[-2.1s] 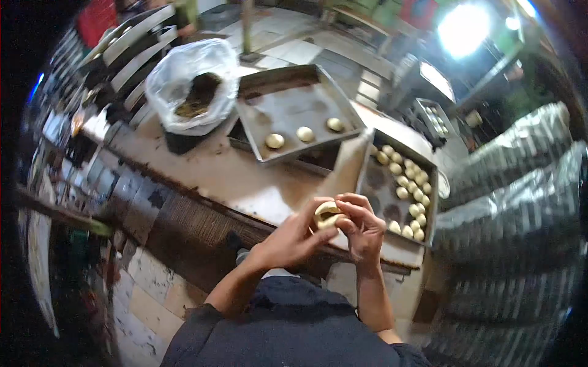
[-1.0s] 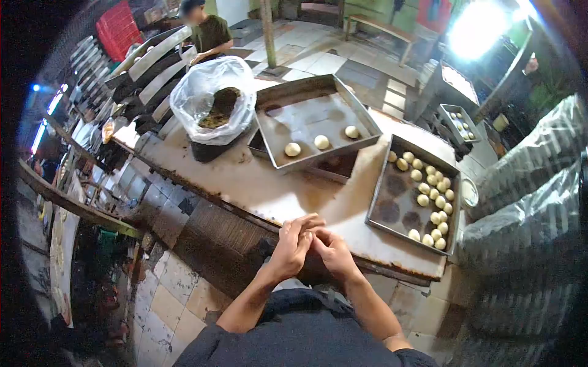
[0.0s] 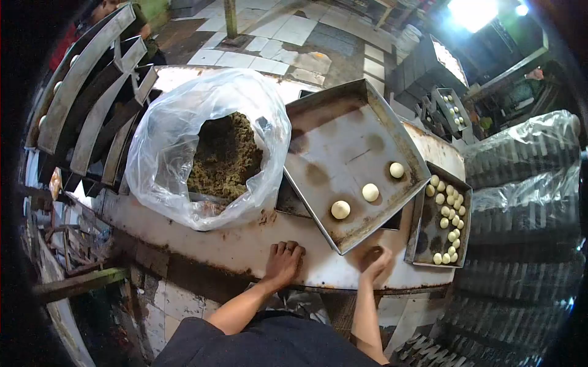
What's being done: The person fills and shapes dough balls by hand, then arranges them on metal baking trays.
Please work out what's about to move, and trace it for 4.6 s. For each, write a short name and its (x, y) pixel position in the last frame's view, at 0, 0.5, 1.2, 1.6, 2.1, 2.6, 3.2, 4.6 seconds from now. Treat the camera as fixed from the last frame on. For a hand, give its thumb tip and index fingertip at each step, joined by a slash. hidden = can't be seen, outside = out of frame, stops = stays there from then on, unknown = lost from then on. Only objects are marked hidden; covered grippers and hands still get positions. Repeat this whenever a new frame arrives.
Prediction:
pale dough ball: hidden (405, 219) (354, 156) stops
pale dough ball: (437, 258) (437, 258) (437, 258) (438, 258) (341, 300) (243, 302) (212, 273) outside
left hand: (299, 260)/(301, 251) (299, 260)/(299, 252) (315, 279)/(307, 270) (379, 296)/(376, 286) (339, 299)/(339, 290) (241, 299)/(245, 296) (217, 277)/(211, 263) outside
right hand: (378, 253)/(382, 251) (403, 220)/(408, 210) (417, 263)/(416, 259) (440, 260)/(442, 258) (381, 326)/(381, 323) (217, 184)/(216, 178) (208, 187)/(209, 178) outside

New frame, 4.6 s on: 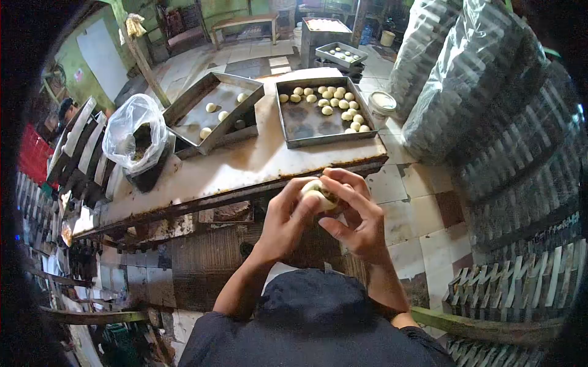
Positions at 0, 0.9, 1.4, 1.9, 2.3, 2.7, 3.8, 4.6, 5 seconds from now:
pale dough ball: (317, 195) hidden hidden (260, 172) (268, 164) (210, 99) (190, 127) stops
pale dough ball: (327, 110) (327, 110) (327, 110) (327, 110) (327, 110) (327, 110) (288, 111) (144, 187) (129, 202)
left hand: (319, 199)/(319, 183) (260, 188)/(262, 195) (202, 183)/(200, 174) (204, 172)/(205, 166) (203, 170)/(203, 165) (205, 171)/(205, 166) (255, 133)/(257, 132) (140, 184)/(146, 181) (124, 196)/(130, 195)
right hand: (321, 220)/(326, 181) (266, 192)/(266, 186) (239, 167)/(242, 161) (248, 165)/(249, 159) (256, 157)/(259, 151) (191, 105)/(191, 99) (288, 111)/(291, 112) (136, 151)/(137, 151) (139, 151)/(139, 151)

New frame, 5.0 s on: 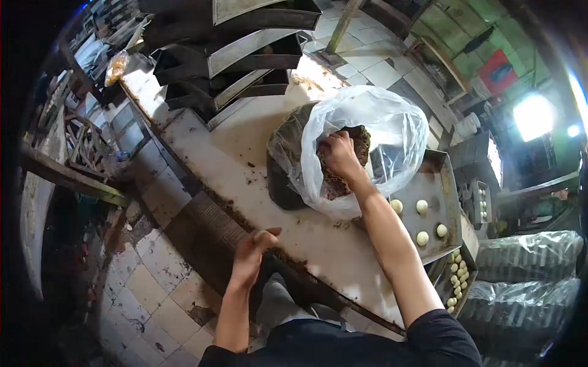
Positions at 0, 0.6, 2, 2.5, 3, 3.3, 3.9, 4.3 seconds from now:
pale dough ball: (264, 239) (353, 245) outside (409, 344) (449, 269) (464, 223) (436, 206) (436, 206)
left hand: (268, 235)/(277, 236) (344, 243)/(360, 244) outside (425, 357)/(418, 351) (433, 279)/(434, 273) (437, 266)/(440, 231) (416, 305)/(416, 298) (436, 342)/(434, 336)
right hand: (323, 148)/(321, 143) (367, 255)/(368, 247) outside (421, 357)/(425, 353) (431, 278)/(420, 263) (469, 229)/(472, 223) (455, 290)/(454, 286) (456, 278)/(454, 280)

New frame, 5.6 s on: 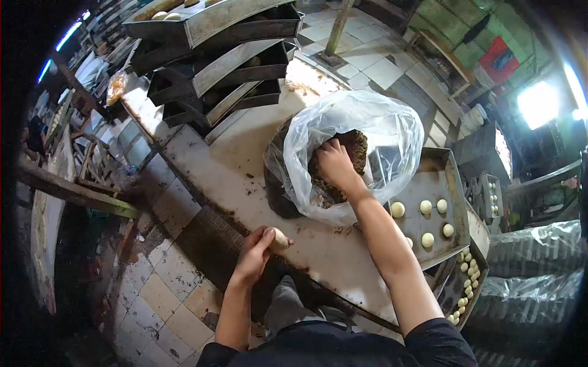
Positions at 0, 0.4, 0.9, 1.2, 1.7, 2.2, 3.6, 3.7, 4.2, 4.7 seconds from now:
pale dough ball: (277, 239) (317, 235) (368, 299) (428, 362) outside outside (402, 305) (410, 304) (429, 183) (460, 221)
left hand: (272, 231)/(281, 235) (313, 233)/(320, 230) (357, 288)/(368, 283) (429, 360)/(432, 350) outside outside (363, 276)/(363, 267) (364, 276)/(363, 268) (364, 275)/(365, 268) (374, 305)/(374, 299)
right hand: (322, 166)/(323, 159) (334, 182)/(333, 176) (382, 308)/(383, 300) (421, 366)/(438, 353) outside outside (402, 300)/(412, 297) (410, 300)/(417, 298) (430, 182)/(430, 177) (449, 300)/(449, 296)

